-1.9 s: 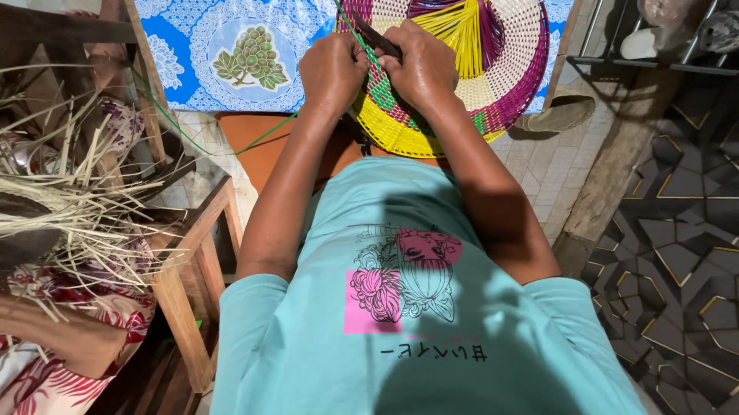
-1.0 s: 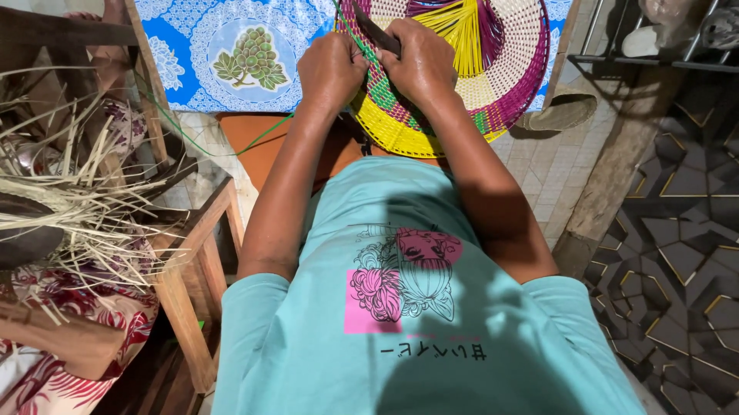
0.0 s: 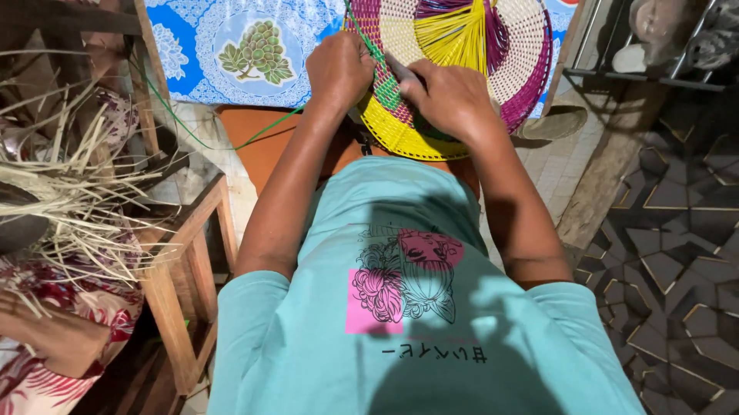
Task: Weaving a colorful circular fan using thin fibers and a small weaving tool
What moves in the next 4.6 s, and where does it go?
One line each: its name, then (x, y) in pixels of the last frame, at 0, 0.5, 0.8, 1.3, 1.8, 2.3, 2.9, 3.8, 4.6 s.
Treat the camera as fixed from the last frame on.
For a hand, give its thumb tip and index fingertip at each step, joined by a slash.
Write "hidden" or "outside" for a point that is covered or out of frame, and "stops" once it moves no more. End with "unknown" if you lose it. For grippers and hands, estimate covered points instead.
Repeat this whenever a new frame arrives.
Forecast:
colorful round woven fan: (448, 54) (446, 55) (447, 57) (448, 58) (448, 58) (449, 59) (448, 57) (442, 59) (432, 48)
small dark knife: (410, 80) (402, 76) (402, 76) (402, 75) (403, 76) (413, 61) (394, 75) (388, 71) (395, 72)
long green fiber strand: (276, 123) (274, 122) (275, 122) (275, 122) (275, 122) (276, 122) (271, 122) (272, 136) (272, 150)
left hand: (357, 60)/(354, 66) (358, 59)/(351, 63) (358, 59)/(351, 63) (361, 59)/(352, 64) (357, 60)/(352, 64) (356, 59)/(354, 67) (359, 59)/(352, 64) (370, 64)/(366, 78) (372, 89)/(379, 104)
right hand: (403, 83)/(411, 73) (402, 81)/(413, 86) (402, 86)/(412, 88) (402, 85)/(411, 86) (404, 85)/(413, 86) (413, 67)/(412, 64) (416, 91)/(392, 68) (402, 86)/(398, 78) (381, 86)/(394, 89)

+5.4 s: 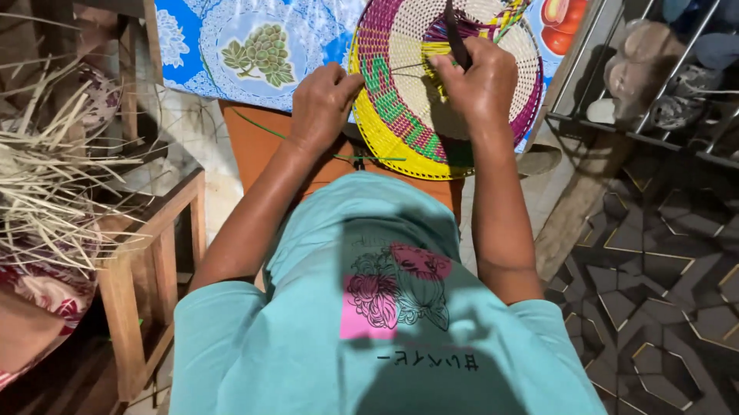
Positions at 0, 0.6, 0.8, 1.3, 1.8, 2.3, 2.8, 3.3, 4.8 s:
small dark knife: (458, 48) (453, 48) (453, 49) (451, 49) (447, 44) (411, 57) (408, 56) (404, 55) (410, 58)
long green fiber strand: (261, 124) (260, 125) (261, 126) (260, 126) (259, 124) (335, 98) (349, 90) (357, 95) (343, 101)
left hand: (353, 82)/(361, 78) (350, 79)/(375, 71) (356, 84)/(378, 74) (356, 85)/(379, 74) (348, 77)/(362, 64) (319, 101)/(311, 108) (345, 90)/(339, 100) (278, 87)/(269, 93) (310, 106)/(313, 117)
right hand: (438, 56)/(459, 75) (436, 57)/(456, 77) (437, 58)/(448, 74) (431, 56)/(455, 73) (426, 60)/(443, 62) (406, 67)/(420, 71) (405, 66)/(420, 71) (383, 77)/(414, 75) (402, 67)/(418, 72)

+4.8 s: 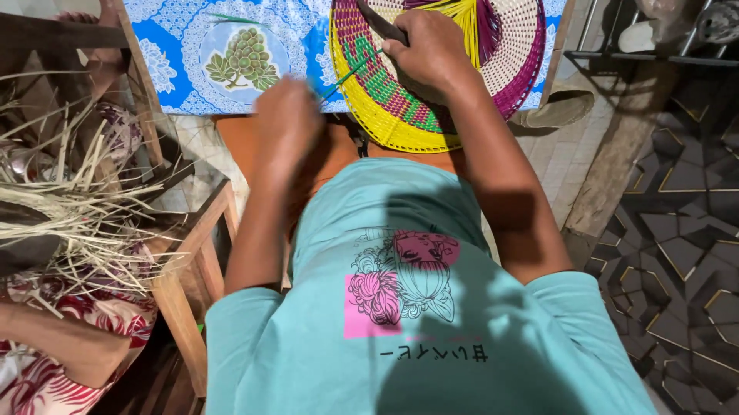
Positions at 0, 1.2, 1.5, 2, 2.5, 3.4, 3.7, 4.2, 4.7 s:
long green fiber strand: (330, 92) (338, 81) (269, 120) (351, 60) (329, 89) (304, 103) (300, 104) (293, 107) (267, 136)
left hand: (298, 105)/(304, 116) (307, 100)/(312, 109) (219, 149)/(221, 156) (369, 69)/(344, 81) (319, 93)/(312, 103) (292, 107)/(294, 117) (287, 109)/(290, 117) (286, 115)/(280, 122) (364, 71)/(344, 83)
right hand: (384, 43)/(402, 44) (381, 44)/(402, 46) (380, 47)/(403, 49) (387, 45)/(406, 48) (385, 46)/(407, 51) (382, 48)/(408, 54) (382, 48)/(407, 56) (391, 43)/(405, 47) (381, 55)/(385, 51)

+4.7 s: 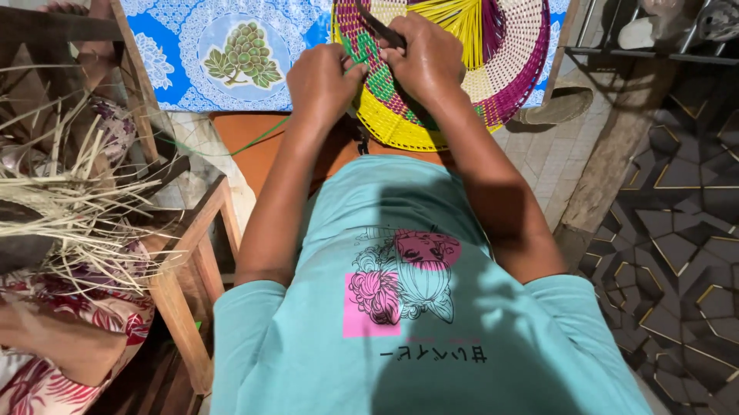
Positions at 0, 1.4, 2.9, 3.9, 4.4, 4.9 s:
colorful round woven fan: (442, 44) (443, 45) (443, 46) (439, 47) (439, 49) (430, 54)
small dark knife: (390, 37) (391, 35) (388, 18) (384, 67) (382, 64) (408, 55)
left hand: (364, 67)/(344, 79) (345, 61)/(335, 71) (342, 66)/(334, 72) (345, 65)/(344, 76) (368, 63)/(362, 75) (370, 89)/(356, 101)
right hand: (383, 52)/(386, 47) (382, 49)/(398, 42) (393, 24)/(400, 37) (406, 85)/(383, 60) (399, 90)/(391, 66) (386, 69)/(424, 78)

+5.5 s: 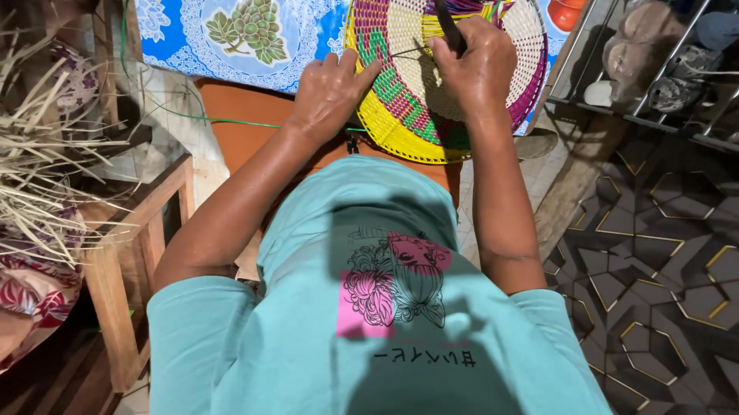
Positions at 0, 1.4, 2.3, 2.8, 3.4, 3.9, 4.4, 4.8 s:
small dark knife: (453, 35) (404, 35) (403, 39) (405, 39) (400, 39) (405, 41) stops
long green fiber strand: (254, 124) (351, 74) (280, 101) (314, 37) (319, 101) (372, 31) (329, 89) (376, 30)
left hand: (354, 70)/(379, 59) (336, 76)/(332, 81) (186, 137)/(197, 148) (381, 68)/(356, 72) (276, 99)/(251, 108) (376, 62)/(366, 67) (282, 90)/(262, 101) (364, 54)/(365, 62)
right hand: (433, 40)/(459, 55) (402, 45)/(418, 53) (401, 51)/(418, 56) (402, 51)/(417, 55) (381, 58)/(415, 54) (397, 53)/(416, 57) (381, 55)/(416, 56) (401, 54)/(417, 56)

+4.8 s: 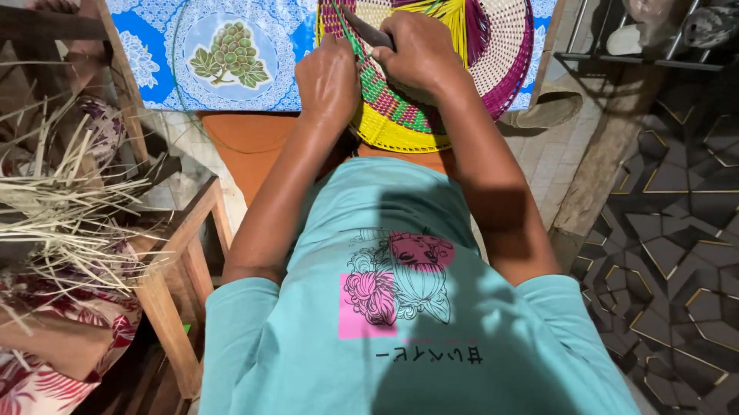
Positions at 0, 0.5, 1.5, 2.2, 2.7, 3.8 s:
long green fiber strand: (346, 31) (291, 107) (325, 85) (334, 79) (328, 84) (317, 89)
left hand: (340, 58)/(342, 66) (262, 124)/(261, 131) (320, 106)/(297, 116) (327, 83)/(318, 95) (320, 88)/(313, 104) (307, 92)/(295, 110)

